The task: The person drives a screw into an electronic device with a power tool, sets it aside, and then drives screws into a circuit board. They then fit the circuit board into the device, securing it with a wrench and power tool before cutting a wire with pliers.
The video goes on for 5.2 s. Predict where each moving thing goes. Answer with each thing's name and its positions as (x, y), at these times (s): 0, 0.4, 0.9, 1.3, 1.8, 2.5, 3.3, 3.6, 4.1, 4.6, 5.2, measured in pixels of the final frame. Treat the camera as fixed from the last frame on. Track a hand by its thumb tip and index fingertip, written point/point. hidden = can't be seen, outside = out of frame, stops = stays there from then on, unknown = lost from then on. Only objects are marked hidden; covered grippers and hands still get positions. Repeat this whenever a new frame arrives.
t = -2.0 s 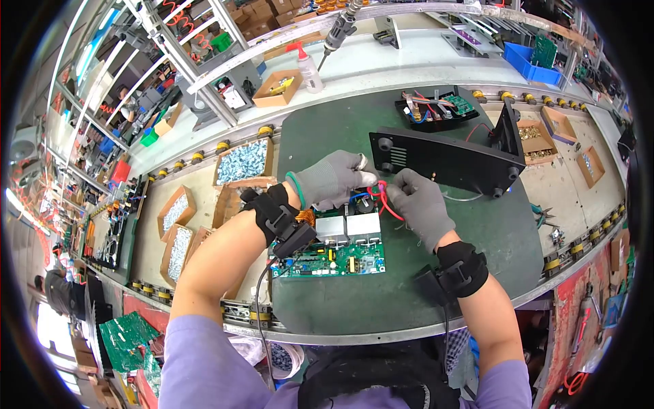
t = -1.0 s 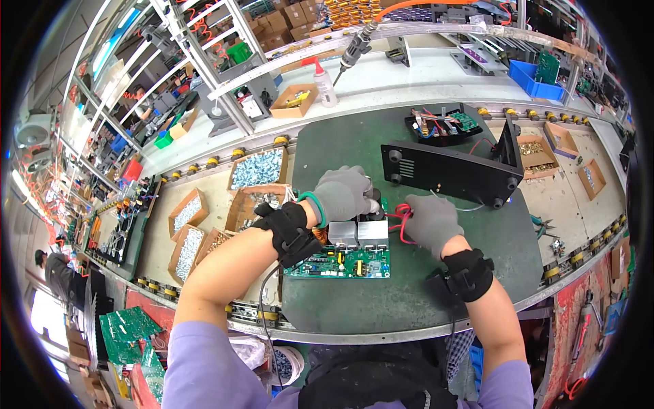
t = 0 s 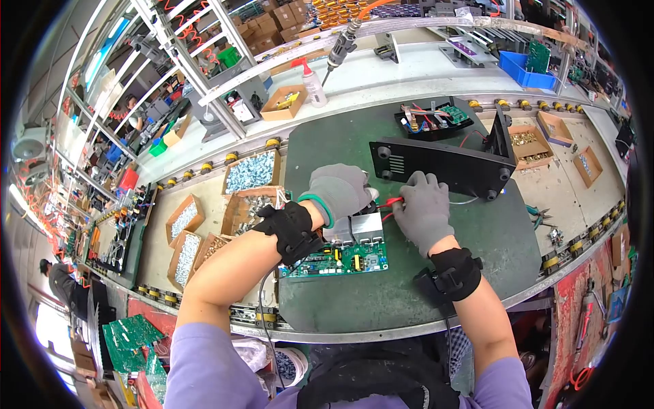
left hand: (373, 195)/(354, 195) (372, 205)/(355, 202) (378, 216)/(357, 208) (373, 223)/(358, 212) (375, 223)/(364, 208) (376, 222)/(360, 209) (377, 223)/(359, 211) (362, 205)/(360, 201) (359, 203)/(362, 195) (375, 210)/(374, 200) (384, 211)/(377, 200)
right hand: (393, 206)/(405, 200) (404, 194)/(413, 189) (426, 227)/(428, 214) (430, 211)/(429, 204) (428, 223)/(427, 220) (422, 224)/(418, 219) (442, 210)/(438, 200) (431, 181)/(424, 162) (392, 220)/(388, 212) (392, 217)/(392, 210) (389, 214)/(387, 209)

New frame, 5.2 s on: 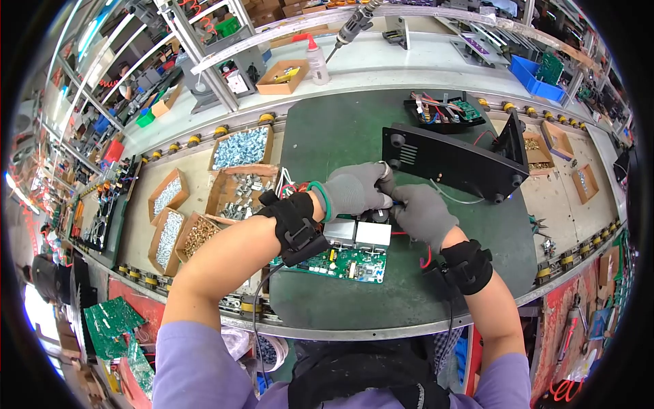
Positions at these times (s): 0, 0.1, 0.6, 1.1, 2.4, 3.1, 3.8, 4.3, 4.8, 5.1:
green circuit board with wires: (335, 238) (335, 238) (337, 239) (337, 237) (332, 232) (327, 243) (397, 227) (429, 249) (406, 246) (413, 249)
left hand: (389, 205)/(382, 192) (390, 206)/(382, 194) (392, 202)/(385, 185) (391, 201)/(385, 187) (300, 149)/(305, 136) (344, 248)/(361, 201) (394, 175)/(394, 164) (356, 255)/(357, 238) (325, 223)/(342, 234) (332, 219)/(355, 229)
right hand: (394, 208)/(391, 202) (393, 209)/(392, 200) (401, 209)/(401, 211) (440, 208)/(436, 193) (459, 240)/(472, 202) (378, 254)/(390, 224) (451, 163)/(446, 162) (497, 211)/(487, 208) (471, 220)/(481, 202) (568, 277)/(578, 271)

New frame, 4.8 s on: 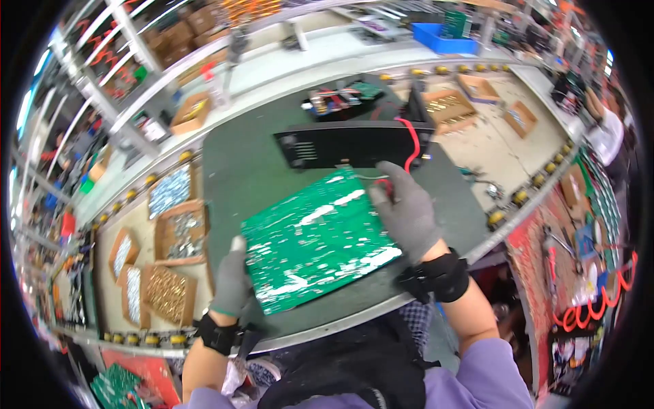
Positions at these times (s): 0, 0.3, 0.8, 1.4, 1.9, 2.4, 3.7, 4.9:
green circuit board with wires: (315, 238) (329, 238) (331, 235) (336, 227) stops
red pneumatic screwdriver: (551, 266) (551, 266) (510, 240) (498, 221) (541, 236) (320, 348) (308, 351) (260, 351)
dark green work pallet: (332, 189) (332, 189) (332, 189) (332, 189) (332, 189) (320, 189) (314, 191) (314, 191)
left hand: (240, 239)/(262, 244) (244, 233)/(271, 236) (257, 234)/(272, 250) (184, 262)/(186, 259) (214, 268)/(215, 265) (231, 285)/(235, 278) (234, 297)/(235, 290) (259, 265)/(282, 281)
right hand: (376, 194)/(384, 173) (524, 212)/(533, 203) (500, 238)/(500, 224) (492, 206)/(502, 179) (564, 202)/(560, 185) (396, 357)/(386, 326) (338, 382)/(350, 350) (282, 388)/(282, 351)

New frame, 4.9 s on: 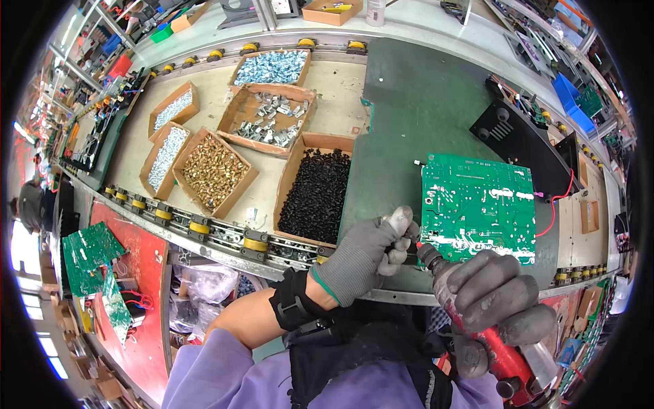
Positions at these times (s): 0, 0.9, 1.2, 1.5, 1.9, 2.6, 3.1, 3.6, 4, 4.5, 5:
red pneumatic screwdriver: (488, 332) (510, 293) (516, 285) (517, 299) (523, 308) (465, 313) (462, 311) (466, 301) (465, 293) (456, 286) (457, 285)
left hand: (404, 203)/(413, 233) (332, 128)/(329, 140) (280, 103)/(281, 100) (273, 113)/(273, 105) (331, 167)/(330, 161) (409, 269)/(418, 261) (412, 273)/(417, 277) (425, 268)/(428, 285) (423, 271)/(427, 288) (421, 267)/(428, 284) (426, 268)/(433, 284)
right hand: (452, 377)/(506, 334) (528, 339)/(559, 315) (528, 325)/(548, 311) (526, 342)/(554, 317) (527, 343)/(548, 288) (430, 310)/(474, 270) (421, 302)/(462, 272) (434, 308)/(472, 258) (442, 304)/(472, 245) (441, 303)/(468, 246) (445, 299)/(470, 242)

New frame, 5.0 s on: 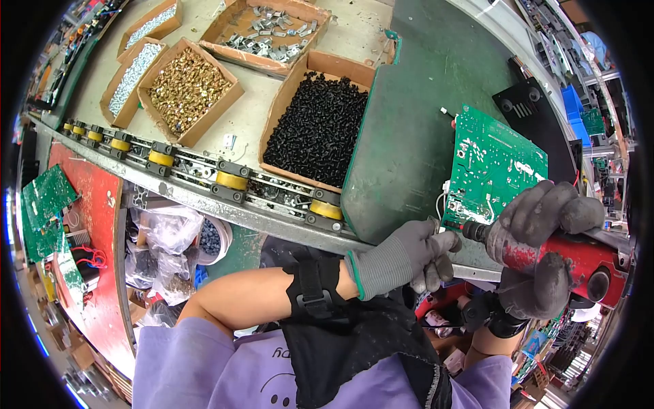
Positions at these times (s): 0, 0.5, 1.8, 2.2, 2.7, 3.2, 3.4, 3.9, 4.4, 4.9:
green circuit board with wires: (494, 168) (494, 168) (494, 168) (494, 168) (494, 168) (494, 168) (494, 168) (498, 181) stops
red pneumatic screwdriver: (557, 259) (560, 257) (561, 246) (565, 246) (593, 281) (565, 289) (555, 288) (555, 288) (547, 299) (591, 324)
left hand: (453, 232)/(451, 251) (454, 235)/(449, 252) (452, 235)/(445, 261) (453, 233)/(444, 261) (337, 152)/(339, 143) (391, 139)/(358, 133) (434, 172)/(392, 177) (468, 201)/(438, 202) (335, 122)/(319, 114) (312, 156)/(321, 136)
right hand: (548, 276)/(569, 210) (548, 275)/(571, 211) (544, 269)/(567, 203) (545, 275)/(569, 207) (569, 306)/(603, 248) (526, 267)/(563, 244) (534, 280)/(560, 249) (539, 263)/(557, 245) (536, 290)/(553, 259) (573, 331)/(601, 291)

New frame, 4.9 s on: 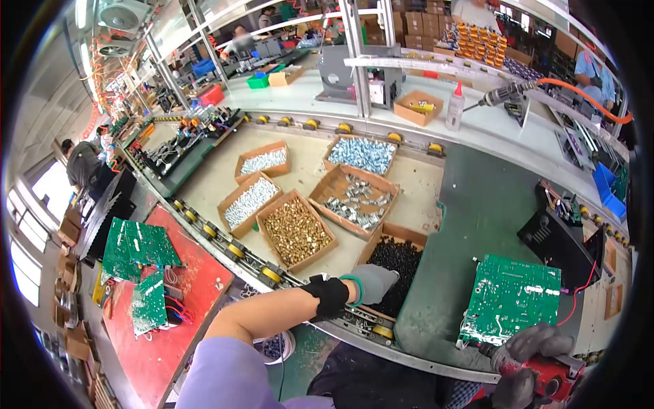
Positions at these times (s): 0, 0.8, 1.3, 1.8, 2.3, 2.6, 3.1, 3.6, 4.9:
red pneumatic screwdriver: (536, 370) (546, 373) (538, 365) (546, 358) hidden hidden hidden hidden hidden
small metal bracket: hidden hidden hidden hidden hidden hidden hidden (527, 366) (540, 353)
left hand: (379, 295)/(387, 282) (472, 297)/(467, 319) (474, 305)/(472, 319) (404, 217)/(400, 217) (365, 200)/(360, 199) (369, 189)/(373, 187) (515, 363)/(517, 361) (530, 370)/(526, 377) (544, 358)/(543, 361)
right hand: (515, 375)/(543, 348) (554, 388)/(572, 359) (533, 384)/(552, 361) (563, 379)/(570, 350) unknown

